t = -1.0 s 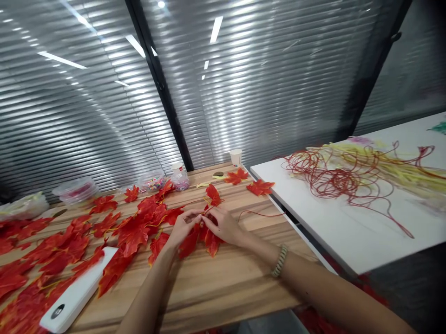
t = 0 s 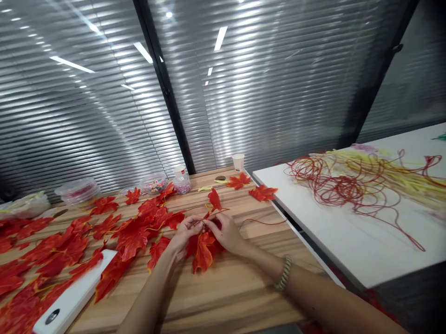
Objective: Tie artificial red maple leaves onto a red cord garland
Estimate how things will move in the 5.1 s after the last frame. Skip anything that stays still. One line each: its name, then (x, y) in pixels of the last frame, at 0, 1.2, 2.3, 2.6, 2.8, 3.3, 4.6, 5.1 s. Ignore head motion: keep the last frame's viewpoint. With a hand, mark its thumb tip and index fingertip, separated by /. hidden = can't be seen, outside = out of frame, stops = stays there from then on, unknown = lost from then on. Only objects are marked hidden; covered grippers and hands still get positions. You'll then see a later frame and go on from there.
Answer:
red cord garland with maple leaves: (207, 235) (210, 228) (209, 227) (208, 224) (207, 223) (209, 222) (208, 223) (218, 232)
left hand: (205, 226)/(202, 221) (200, 223)/(207, 218) (198, 225)/(202, 223) (198, 224)/(204, 221) (200, 224)/(207, 216) (203, 229)/(208, 228) (200, 230)/(206, 227) (200, 229)/(206, 223)
right hand: (206, 222)/(206, 224) (209, 222)/(205, 224) (213, 221)/(209, 226) (211, 220)/(209, 225) (209, 222)/(207, 223) (210, 217)/(208, 219) (212, 219)/(208, 220) (278, 259)/(269, 259)

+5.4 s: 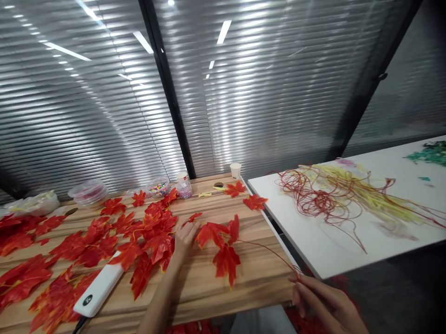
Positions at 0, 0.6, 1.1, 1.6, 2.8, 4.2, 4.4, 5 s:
red cord garland with maple leaves: (227, 250) (234, 251) (236, 257) (232, 247) (225, 248) (197, 246) (196, 241) (215, 247)
large red maple leaf sprig: (195, 223) (176, 237) (212, 259) (265, 241) (266, 254) (217, 293) (211, 297) (253, 266)
left hand: (197, 229)/(202, 224) (162, 218)/(166, 222) (220, 252)/(219, 251) (265, 242)/(260, 233) (261, 259)/(263, 246) unknown
right hand: (301, 291)/(287, 281) (304, 275)/(294, 266) (291, 271)/(284, 249) (310, 280)/(299, 263) (288, 266)/(282, 247) (228, 227)/(221, 221) (228, 234)/(227, 219) (255, 253)/(251, 248)

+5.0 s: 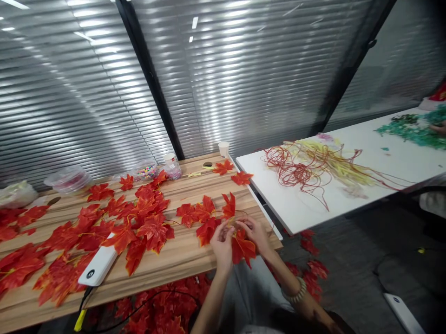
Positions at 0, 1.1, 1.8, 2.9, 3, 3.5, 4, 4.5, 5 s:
red cord garland with maple leaves: (203, 221) (205, 218) (204, 217) (211, 227) (211, 227) (214, 230) (213, 249) (224, 295) (224, 315)
large red maple leaf sprig: (237, 232) (236, 234) (222, 229) (261, 223) (259, 226) (257, 230) (249, 238) (275, 294) (277, 315)
left hand: (232, 229)/(228, 221) (228, 228)/(225, 223) (222, 222)/(220, 219) (251, 224)/(255, 216) (251, 225)/(257, 220) (255, 228)/(255, 228) (247, 254)/(248, 245) (260, 309)/(258, 298) (260, 329)/(258, 314)
right hand: (239, 222)/(236, 218) (231, 229)/(224, 222) (227, 221)/(224, 225) unknown

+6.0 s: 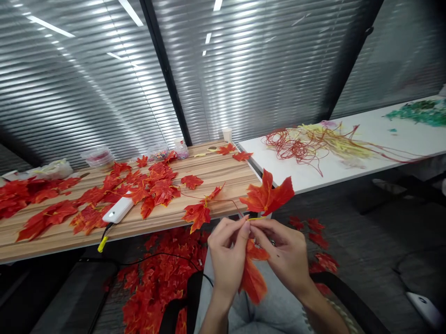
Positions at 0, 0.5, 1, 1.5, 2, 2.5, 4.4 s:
red cord garland with maple leaves: (200, 210) (203, 207) (204, 204) (211, 193) (219, 176) (216, 183) (247, 167)
large red maple leaf sprig: (261, 215) (256, 217) (250, 207) (244, 195) (199, 137) (196, 145) (266, 175)
small red maple leaf sprig: (234, 152) (234, 152) (234, 152) (234, 152) (234, 152) (234, 152) (227, 128)
left hand: (248, 226)/(251, 218) (245, 224)/(247, 214) (241, 219)/(243, 207) (237, 198)/(238, 199) (187, 136)/(186, 142) (189, 146)/(187, 150) (222, 129)/(222, 130)
right hand: (254, 228)/(247, 227) (250, 225)/(247, 227) (248, 217)/(244, 206) (245, 209)/(242, 199) (238, 208)/(231, 211) (226, 195)/(221, 191) (294, 166)/(287, 170)

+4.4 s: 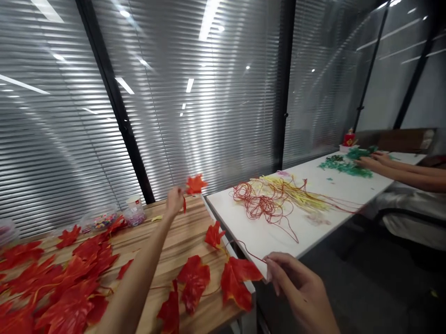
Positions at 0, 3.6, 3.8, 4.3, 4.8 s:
red cord garland with maple leaves: (209, 264) outside outside outside outside
small red maple leaf sprig: (193, 187) (179, 281) (180, 276) (208, 277) (217, 294)
left hand: (185, 192)/(184, 194) outside/(160, 312) outside/(152, 330) outside/(172, 291) (164, 320)/(169, 321)
right hand: (269, 261)/(262, 264) outside outside (171, 326)/(182, 291) (170, 318)/(178, 311)

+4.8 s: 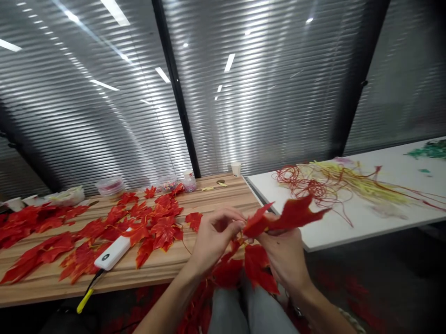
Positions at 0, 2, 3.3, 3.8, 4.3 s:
red cord garland with maple leaves: (244, 260) (231, 246) hidden hidden (240, 294)
small red maple leaf sprig: (279, 218) (195, 231) hidden hidden hidden
red-orange maple leaf sprig: hidden (42, 255) (42, 255) (59, 262) (130, 289)
right hand: (245, 226)/(248, 225) (265, 216)/(268, 209) unknown

